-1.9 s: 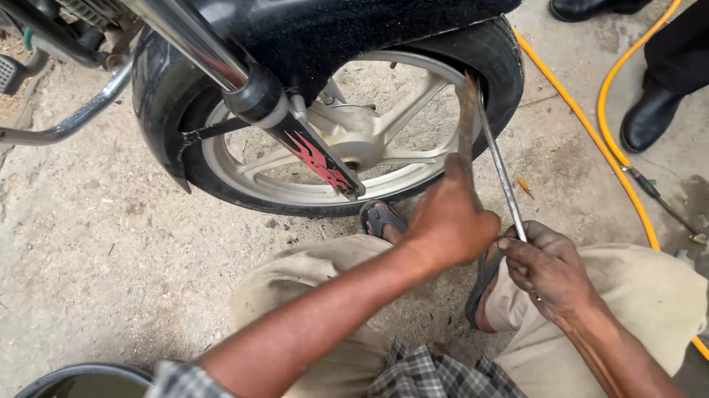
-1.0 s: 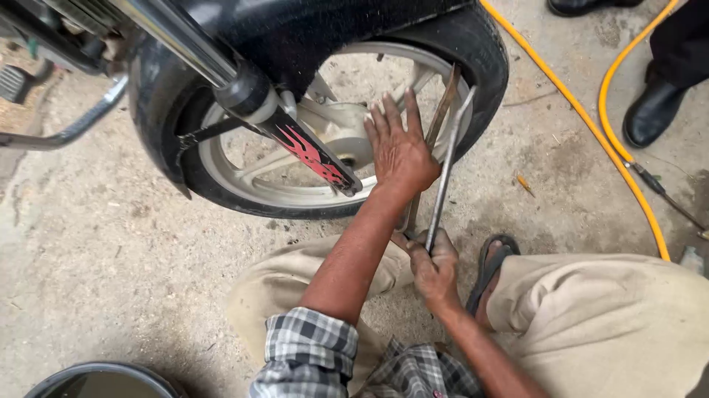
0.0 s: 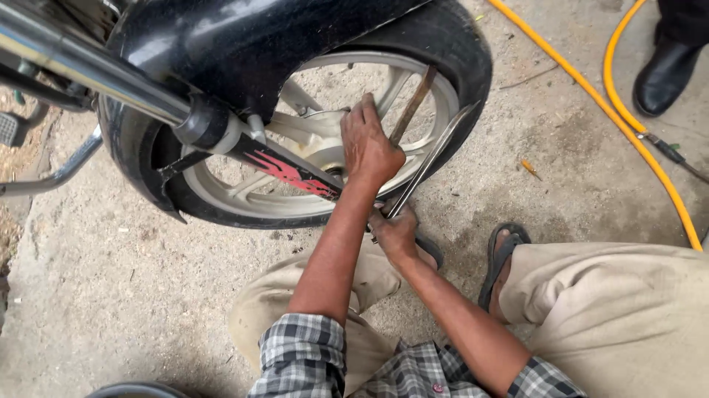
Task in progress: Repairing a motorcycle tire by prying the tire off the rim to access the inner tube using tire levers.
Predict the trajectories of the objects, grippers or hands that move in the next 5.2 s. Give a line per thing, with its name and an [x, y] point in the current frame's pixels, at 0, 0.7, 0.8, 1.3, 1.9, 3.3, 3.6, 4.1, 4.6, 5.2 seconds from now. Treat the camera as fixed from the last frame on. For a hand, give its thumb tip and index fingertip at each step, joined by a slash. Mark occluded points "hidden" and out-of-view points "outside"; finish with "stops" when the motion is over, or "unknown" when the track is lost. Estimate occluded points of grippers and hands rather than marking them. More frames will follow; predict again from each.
rusty flat tire lever: [395, 136] [397, 132] [404, 131] [403, 129] [397, 128] [417, 110] [414, 106] [408, 110] [404, 111] [406, 124]
shiny steel tire lever: [424, 168] [465, 201] [475, 230] [493, 252] [502, 245] [353, 239] [343, 251] [295, 247] [294, 227] [517, 219]
left hand: [392, 148]/[370, 94] [401, 134]/[375, 94] [405, 141]/[374, 91] [402, 133]/[376, 86] [401, 131]/[378, 86] [409, 121]/[390, 86] [404, 116]/[388, 85] [401, 121]/[388, 91] [399, 125]/[384, 94] [411, 124]/[392, 95]
right hand: [366, 210]/[379, 217] [446, 239]/[456, 232] [469, 259]/[480, 246] [518, 287]/[515, 264] [531, 293]/[532, 273] [378, 273]/[384, 258] [377, 269]/[377, 249] [323, 262]/[319, 239] [331, 259]/[321, 235] [550, 255]/[548, 236]

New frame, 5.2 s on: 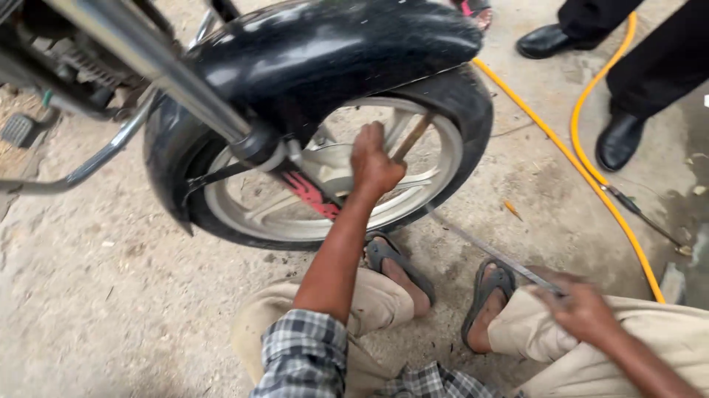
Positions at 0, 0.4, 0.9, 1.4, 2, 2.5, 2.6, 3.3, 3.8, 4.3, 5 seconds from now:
rusty flat tire lever: [397, 158] [394, 160] [398, 164] [394, 166] [393, 161] [392, 166] [396, 162] [387, 189] [389, 189] [398, 174] [393, 169]
shiny steel tire lever: [496, 254] [556, 178] [549, 105] [543, 133] [534, 189] [472, 222] [491, 222] [558, 241] [559, 171] [559, 201] [457, 238]
left hand: [402, 158]/[385, 130] [402, 161]/[381, 133] [404, 162]/[379, 121] [400, 166]/[376, 127] [396, 157]/[380, 133] [399, 161]/[382, 135] [398, 163]/[380, 135] [394, 188]/[382, 146] [399, 188]/[381, 150] [396, 178]/[380, 150] [400, 171]/[380, 141]
right hand: [526, 291]/[525, 273] [607, 206]/[606, 188] [589, 101]/[623, 82] [587, 128]/[617, 123] [584, 230]/[585, 235] [476, 276]/[484, 246] [506, 284]/[505, 252] [608, 280]/[600, 256] [640, 176]/[623, 168] [610, 225]/[613, 217] [457, 304]/[455, 286]

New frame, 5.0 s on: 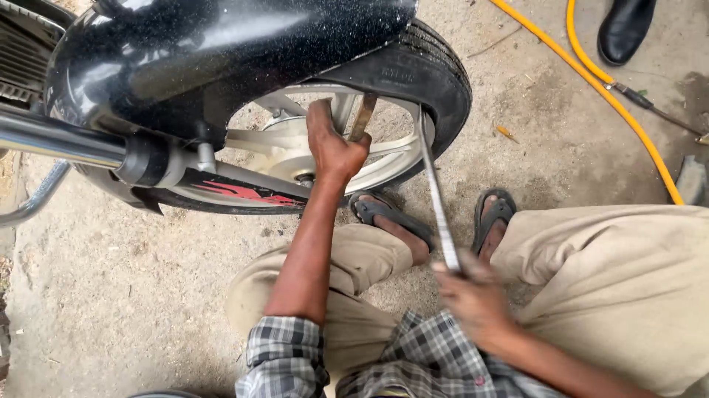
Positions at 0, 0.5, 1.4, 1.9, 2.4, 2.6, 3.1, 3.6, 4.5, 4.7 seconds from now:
shiny steel tire lever: [436, 199] [404, 190] [406, 184] [489, 172] [507, 112] [505, 104] [505, 113] [513, 150] [480, 175] [476, 181]
left hand: [364, 137]/[334, 109] [364, 124]/[333, 107] [362, 112]/[327, 113] [362, 112]/[326, 110] [366, 104]/[326, 98] [363, 108]/[330, 106] [365, 116]/[328, 106] [363, 113]/[330, 110] [359, 117]/[328, 113] [360, 120]/[328, 114]
right hand: [443, 270]/[443, 248] [387, 243]/[382, 238] [403, 224]/[397, 225] [518, 212]/[520, 186] [565, 105]/[574, 99] [550, 89]/[563, 77] [537, 123]/[557, 120] [582, 162]/[582, 182] [530, 216]/[519, 217] [518, 225]/[507, 219]

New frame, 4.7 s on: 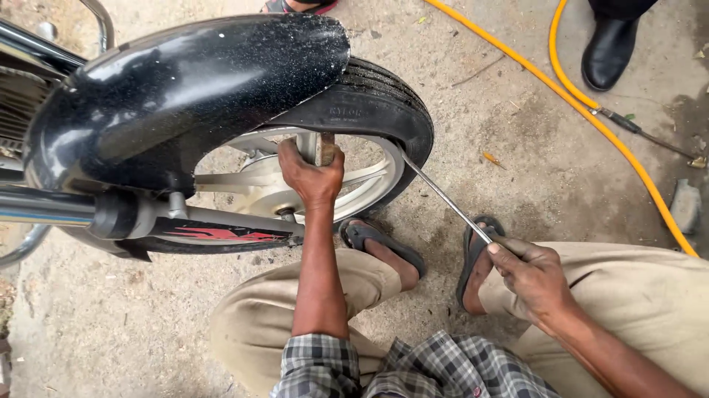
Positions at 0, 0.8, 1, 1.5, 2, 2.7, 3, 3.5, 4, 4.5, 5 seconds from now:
shiny steel tire lever: [452, 206] [422, 217] [393, 214] [436, 211] [465, 164] [455, 154] [447, 188] [453, 179] [455, 186] [426, 216] [462, 154]
left hand: [336, 148]/[303, 144] [337, 146]/[297, 137] [333, 146]/[302, 134] [344, 152]/[295, 138] [418, 180]/[385, 149] [414, 149]/[397, 148] [412, 143]/[396, 134] [423, 155]/[374, 142] [432, 158]/[431, 163] [425, 171]/[419, 170] [418, 135]/[381, 112]
right hand: [493, 251]/[484, 243] [422, 267]/[416, 258] [386, 263]/[387, 243] [454, 261]/[452, 252] [500, 178]/[511, 172] [486, 149]/[501, 143] [483, 192]/[504, 208] [483, 193]/[499, 202] [486, 201]/[498, 212] [434, 257]/[435, 266] [502, 158]/[516, 158]

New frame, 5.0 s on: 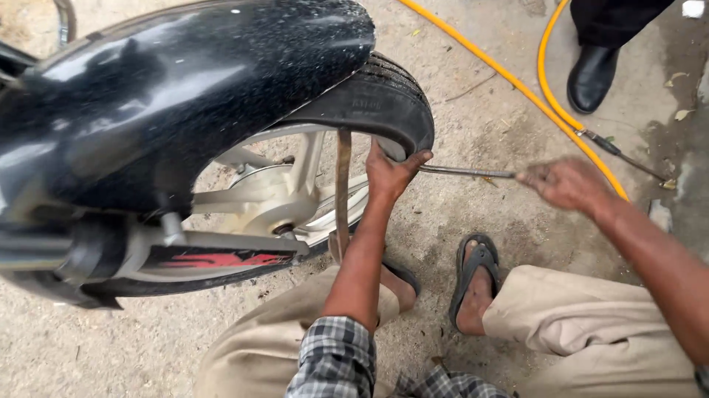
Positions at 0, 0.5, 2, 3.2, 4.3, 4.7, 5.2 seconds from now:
shiny steel tire lever: [471, 172] [458, 177] [468, 167] [457, 188] [434, 225] [413, 232] [396, 235]
left hand: [434, 154]/[390, 127] [432, 145]/[411, 142] [429, 150]/[391, 125] [447, 165]/[391, 161] [436, 190]/[429, 193] [429, 199]/[423, 202] [406, 200]/[407, 201]
right hand: [516, 179]/[527, 178] [488, 191]/[493, 188] [507, 169]/[513, 167] [474, 196]/[490, 197] [455, 265]/[454, 287] [418, 275]/[411, 295] [387, 280]/[381, 282]

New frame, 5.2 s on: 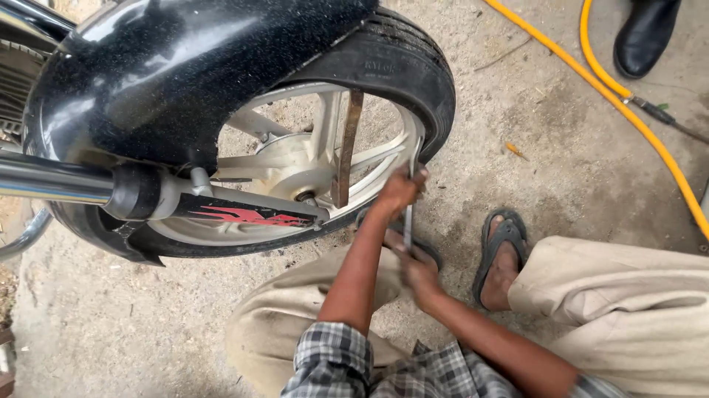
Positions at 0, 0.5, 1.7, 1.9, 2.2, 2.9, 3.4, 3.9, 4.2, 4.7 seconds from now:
shiny steel tire lever: [410, 205] [461, 172] [434, 185] [445, 189] [448, 192] [441, 190] [437, 177] [431, 191] [428, 196] [423, 196]
left hand: [421, 169]/[421, 171] [438, 142]/[393, 108] [439, 142]/[404, 134] [445, 141]/[402, 116] [407, 150]/[405, 114] [417, 143]/[390, 114] [426, 149]/[385, 126] [424, 145]/[396, 134] [420, 153]/[380, 134] [389, 151]/[388, 138]
right hand: [401, 249]/[395, 251] [496, 194]/[497, 199] [459, 203]/[467, 205] [466, 212]/[475, 230] [458, 231]/[473, 259] [463, 216]/[470, 210] [463, 177]/[470, 175] [455, 198]/[459, 199] [452, 216]/[464, 235] [443, 220]/[452, 244]

